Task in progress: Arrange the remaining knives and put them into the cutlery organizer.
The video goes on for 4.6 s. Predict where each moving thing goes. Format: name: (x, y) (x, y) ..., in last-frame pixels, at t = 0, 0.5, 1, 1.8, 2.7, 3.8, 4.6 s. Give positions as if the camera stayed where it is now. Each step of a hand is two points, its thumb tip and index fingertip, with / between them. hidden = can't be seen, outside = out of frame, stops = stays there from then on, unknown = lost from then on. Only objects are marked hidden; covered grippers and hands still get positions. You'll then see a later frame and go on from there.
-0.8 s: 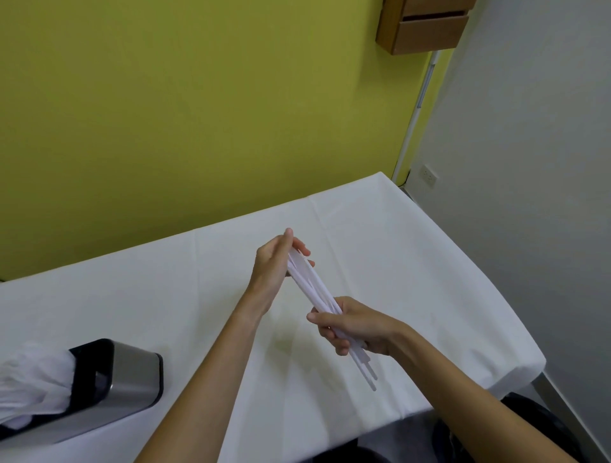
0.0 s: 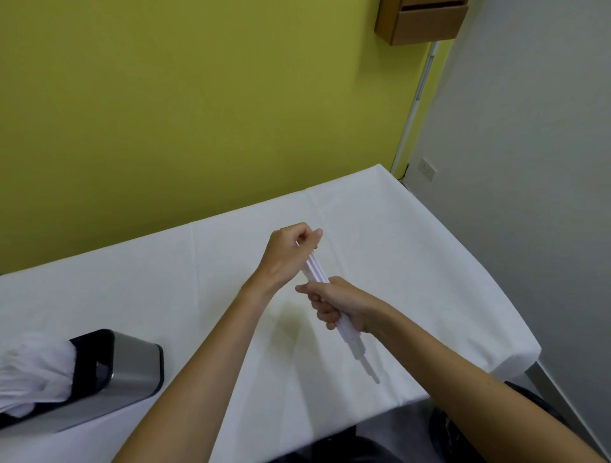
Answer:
bundle of white plastic knives: (331, 301) (337, 298) (348, 262) (332, 252) (313, 272) (72, 337) (46, 374)
steel and black cutlery organizer: (81, 384) (81, 384) (81, 384) (81, 384) (81, 384) (81, 384) (63, 396)
left hand: (319, 230)/(312, 249) (290, 210)/(332, 238) (247, 273)/(288, 259) (240, 232)/(282, 223) (218, 187)/(277, 193) outside/(1, 346) outside/(8, 350)
right hand: (296, 290)/(318, 296) (301, 281)/(319, 290) (347, 230)/(361, 249) (309, 249)/(331, 264) (288, 260)/(310, 265) (68, 311)/(42, 356) (14, 399)/(68, 346)

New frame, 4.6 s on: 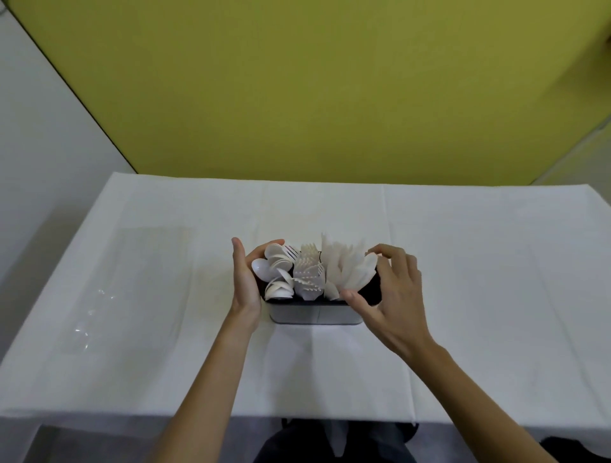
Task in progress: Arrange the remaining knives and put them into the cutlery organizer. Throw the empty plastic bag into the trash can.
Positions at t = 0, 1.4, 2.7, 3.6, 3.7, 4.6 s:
steel and black cutlery organizer: (316, 296) (314, 289) (305, 202) stops
clear empty plastic bag: (134, 289) (134, 289) (134, 289) (134, 289) (126, 295) outside
left hand: (238, 237)/(286, 242) (255, 272)/(273, 275) (211, 229)/(226, 219) (101, 319)/(81, 315) (99, 319)/(82, 318) (515, 447)/(506, 403)
right hand: (342, 284)/(359, 256) (340, 308)/(357, 262) (340, 251)/(350, 235) (165, 299)/(188, 289) (161, 296)/(177, 291) outside

